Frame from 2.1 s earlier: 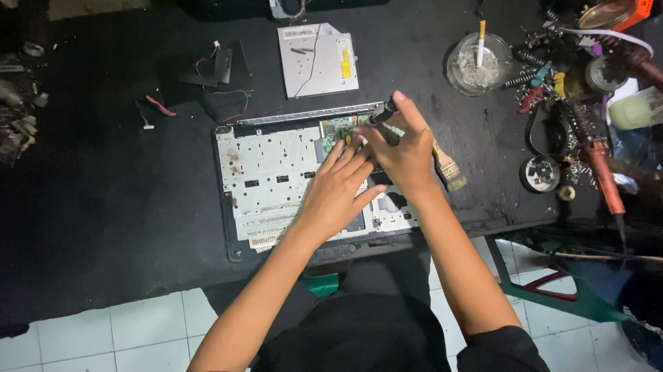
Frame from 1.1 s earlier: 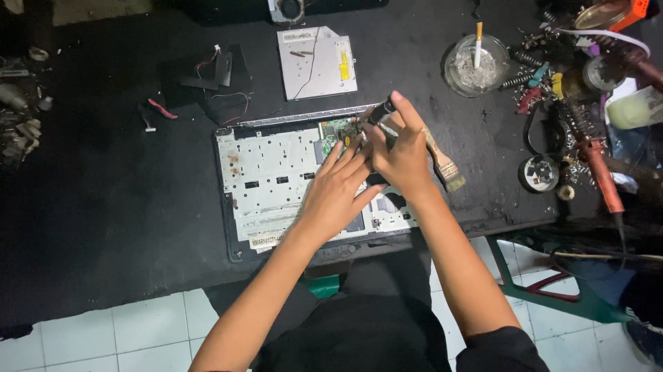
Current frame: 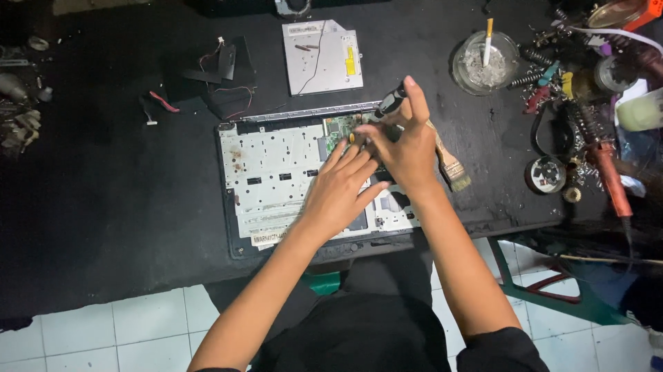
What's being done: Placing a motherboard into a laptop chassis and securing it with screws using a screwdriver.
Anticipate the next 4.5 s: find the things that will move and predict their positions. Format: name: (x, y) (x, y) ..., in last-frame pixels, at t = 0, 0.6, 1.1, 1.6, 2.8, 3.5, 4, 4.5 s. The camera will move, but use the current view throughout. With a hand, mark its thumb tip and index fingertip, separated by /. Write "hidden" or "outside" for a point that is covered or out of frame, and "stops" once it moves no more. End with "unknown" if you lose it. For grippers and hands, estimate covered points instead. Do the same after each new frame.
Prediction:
black and silver screwdriver: (385, 106) (380, 110) (379, 110) (379, 109) (436, 304) (418, 304) (417, 299) (416, 295)
left hand: (388, 185)/(380, 165) (386, 187)/(381, 163) (388, 186)/(381, 163) (387, 185)/(385, 158) (357, 154)/(370, 134) (334, 197)/(329, 148) (336, 194)/(337, 150) (336, 194)/(331, 145)
right hand: (366, 123)/(408, 83) (365, 125)/(398, 89) (365, 123)/(395, 86) (372, 125)/(398, 90) (423, 298)/(408, 270) (405, 286)/(392, 270) (402, 281)/(390, 267) (401, 276)/(389, 265)

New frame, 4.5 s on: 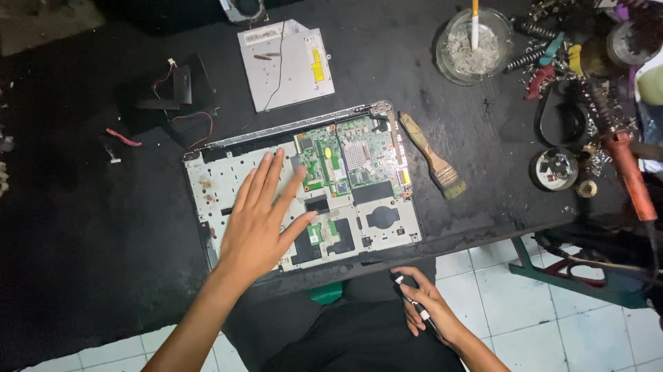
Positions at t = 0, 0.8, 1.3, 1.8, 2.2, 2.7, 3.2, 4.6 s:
black and silver screwdriver: (417, 305) (417, 305) (417, 307) (417, 308) (417, 304) (418, 303) (418, 306) (465, 147)
thin black wire: (281, 68) (281, 68) (281, 68) (281, 68) (281, 68) (280, 69) (265, 63) (365, 312)
left hand: (314, 217)/(301, 167) (311, 216)/(298, 167) (310, 217)/(306, 173) (310, 220)/(301, 170) (234, 149)/(230, 128) (246, 119)/(246, 116) (247, 62)/(251, 60) (344, 334)/(365, 323)
right hand: (400, 286)/(389, 272) (399, 286)/(387, 272) (400, 287)/(388, 273) (400, 288)/(389, 273) (402, 286)/(391, 271) (404, 286)/(393, 271) (405, 286)/(393, 271) (438, 212)/(432, 203)

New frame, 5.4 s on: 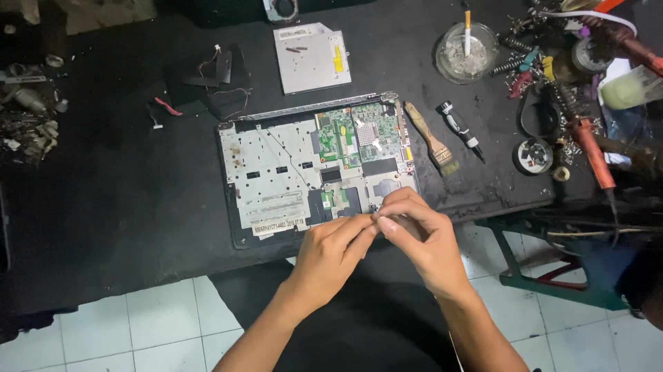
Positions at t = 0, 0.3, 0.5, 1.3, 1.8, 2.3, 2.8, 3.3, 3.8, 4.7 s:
thin black wire: (375, 216) (371, 221) (372, 235) (367, 223) (366, 185) (363, 194) (363, 195) (363, 194) (361, 192) (356, 199)
left hand: (376, 232)/(379, 227) (357, 227)/(365, 204) (366, 238)/(372, 226) (360, 217)/(366, 223) (346, 200)/(348, 195) (342, 193)/(343, 192) (342, 193)/(343, 192) (341, 193)/(342, 192) (340, 193)/(342, 192) (344, 204)/(345, 205)
right hand: (383, 222)/(373, 221) (381, 226)/(373, 232) (373, 238)/(364, 244) (372, 227)/(369, 219) (378, 178)/(372, 172) (368, 167)/(364, 162) (370, 167)/(367, 163) (365, 165)/(363, 162) (364, 165)/(362, 161) (342, 177)/(340, 166)

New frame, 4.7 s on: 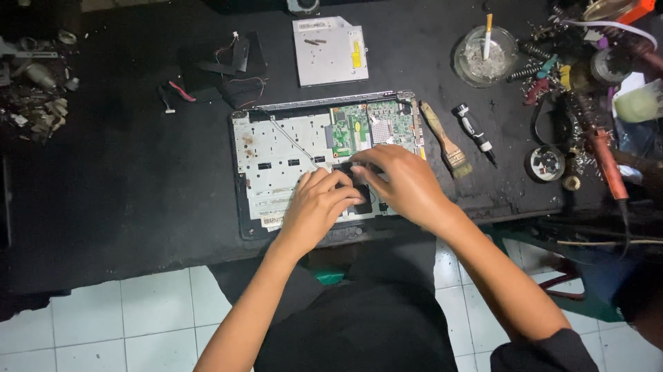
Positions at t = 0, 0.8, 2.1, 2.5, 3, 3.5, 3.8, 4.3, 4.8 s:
right hand: (358, 171)/(356, 161) (386, 170)/(384, 163) (382, 164)/(380, 160) (382, 160)/(380, 156) (382, 159)/(377, 154) stops

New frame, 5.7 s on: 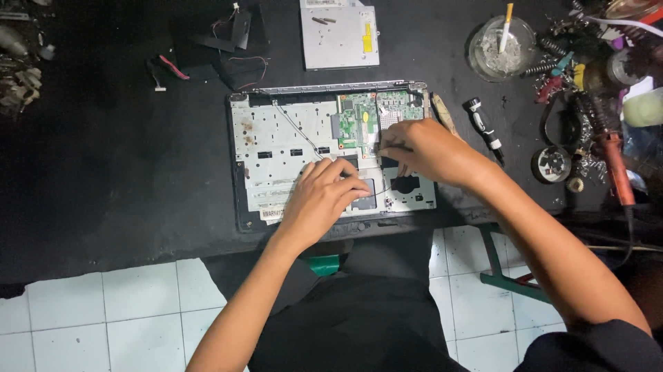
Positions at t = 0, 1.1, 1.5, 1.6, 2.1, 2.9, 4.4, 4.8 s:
thin black wire: (392, 187) (391, 189) (391, 188) (391, 187) (390, 183) (391, 182) (383, 127) (383, 124)
left hand: (365, 193)/(364, 192) (364, 193)/(364, 191) (364, 192)/(364, 191) (365, 193)/(364, 192) (364, 193)/(363, 191) (364, 193)/(362, 193) (377, 141)/(377, 127) (380, 148)/(376, 131)
right hand: (387, 153)/(384, 146) (393, 158)/(384, 148) (391, 154)/(384, 147) (390, 155)/(384, 147) (385, 152)/(380, 143) (385, 153)/(385, 149) (397, 111)/(395, 102) (392, 114)/(391, 108)

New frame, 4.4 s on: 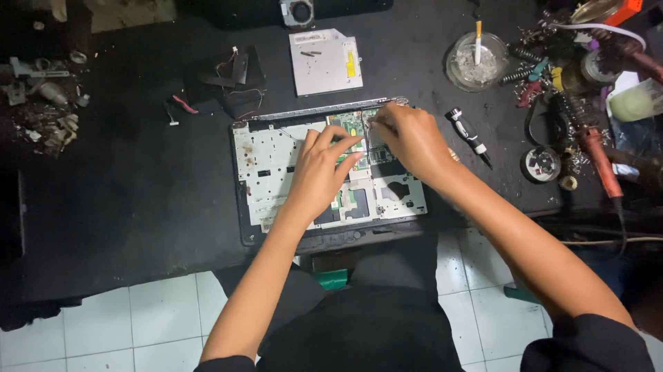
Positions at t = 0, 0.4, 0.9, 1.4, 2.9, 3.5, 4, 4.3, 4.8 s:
thin black wire: (367, 141) (367, 137) (369, 135) (376, 125) (384, 144) stops
left hand: (359, 153)/(360, 140) (364, 159)/(361, 144) (368, 164)/(365, 139) (371, 159)/(365, 131) (374, 148)/(373, 146) stops
right hand: (379, 125)/(377, 117) (376, 128)/(375, 123) (385, 131)/(378, 124) (391, 132)/(387, 121) (407, 146)/(398, 144) (426, 146)/(401, 144) (425, 149)/(398, 140) (420, 147)/(395, 141) (419, 149)/(394, 142)

